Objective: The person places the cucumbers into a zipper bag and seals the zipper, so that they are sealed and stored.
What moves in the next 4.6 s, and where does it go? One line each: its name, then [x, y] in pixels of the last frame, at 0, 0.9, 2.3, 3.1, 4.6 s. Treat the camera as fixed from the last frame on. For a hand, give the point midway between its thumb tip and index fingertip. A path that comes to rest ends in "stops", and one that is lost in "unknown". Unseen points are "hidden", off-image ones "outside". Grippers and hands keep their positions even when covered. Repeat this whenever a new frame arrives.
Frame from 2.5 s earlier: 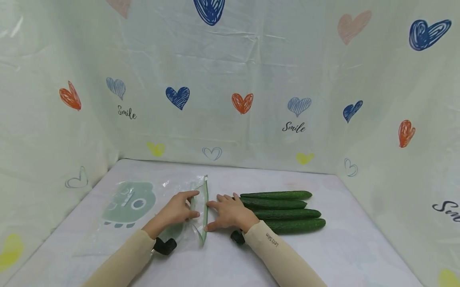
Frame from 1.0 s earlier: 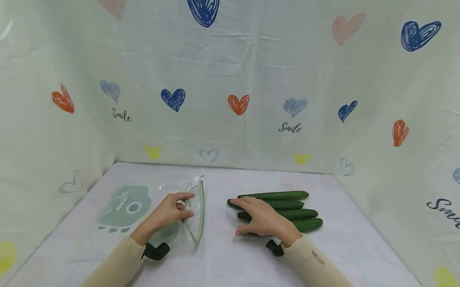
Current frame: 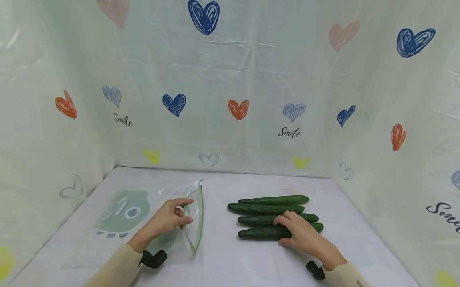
green cucumber: [280, 232] [257, 233] [233, 230] [187, 236] [163, 232]
right hand: [275, 237] [249, 238] [232, 234] [196, 240] [192, 233]

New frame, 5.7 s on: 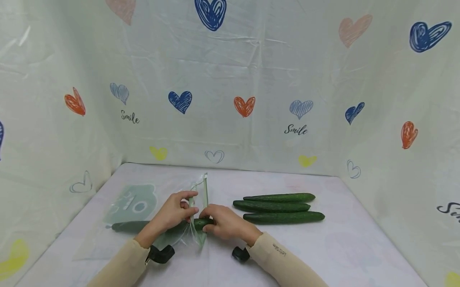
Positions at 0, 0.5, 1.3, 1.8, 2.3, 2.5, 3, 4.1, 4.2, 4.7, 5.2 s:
green cucumber: [164, 227] [157, 228] [149, 228] stops
green cucumber: [284, 218] [284, 218] [284, 218] [284, 218] [284, 218] [284, 218] [284, 219] [274, 223] [274, 223] [259, 219] [216, 212]
right hand: [198, 227] [199, 229] [190, 229] [191, 228] [231, 219] [250, 218] [276, 220] [273, 226] [276, 225] [260, 222] [216, 215]

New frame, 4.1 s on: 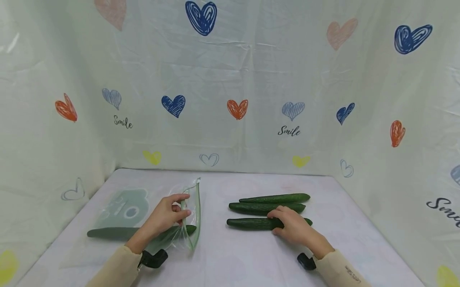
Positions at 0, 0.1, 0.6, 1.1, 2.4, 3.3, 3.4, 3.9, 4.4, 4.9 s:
green cucumber: [270, 224] [270, 224] [254, 221] [211, 215] [189, 220] [161, 220] [162, 220] [160, 220] [146, 222] [140, 222]
right hand: [268, 227] [271, 226] [255, 224] [211, 218] [220, 220] [194, 221] [198, 221] [201, 220] [187, 219] [183, 220]

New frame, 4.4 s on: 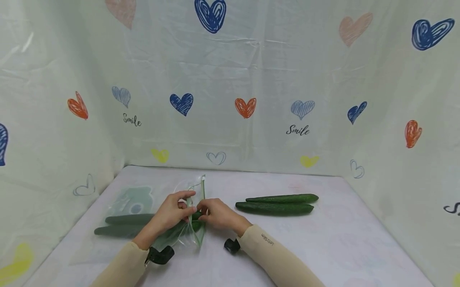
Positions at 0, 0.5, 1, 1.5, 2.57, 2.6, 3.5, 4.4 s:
green cucumber: [275, 208] [275, 208] [275, 208] [275, 208] [274, 209] [274, 209] [239, 207] [204, 207]
right hand: [194, 217] [190, 218] [206, 213] [248, 208] [274, 212] [274, 212] [239, 210] [204, 209]

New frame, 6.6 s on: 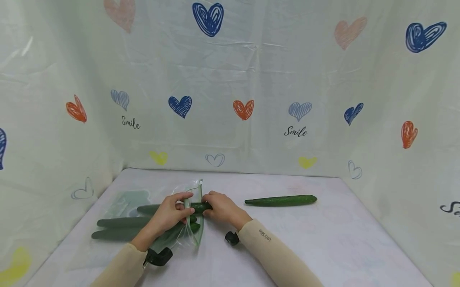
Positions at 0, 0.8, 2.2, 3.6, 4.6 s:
green cucumber: [179, 209] [180, 209] [163, 208] [154, 211] [150, 211]
right hand: [200, 211] [211, 212] [197, 212] [192, 210] [210, 206]

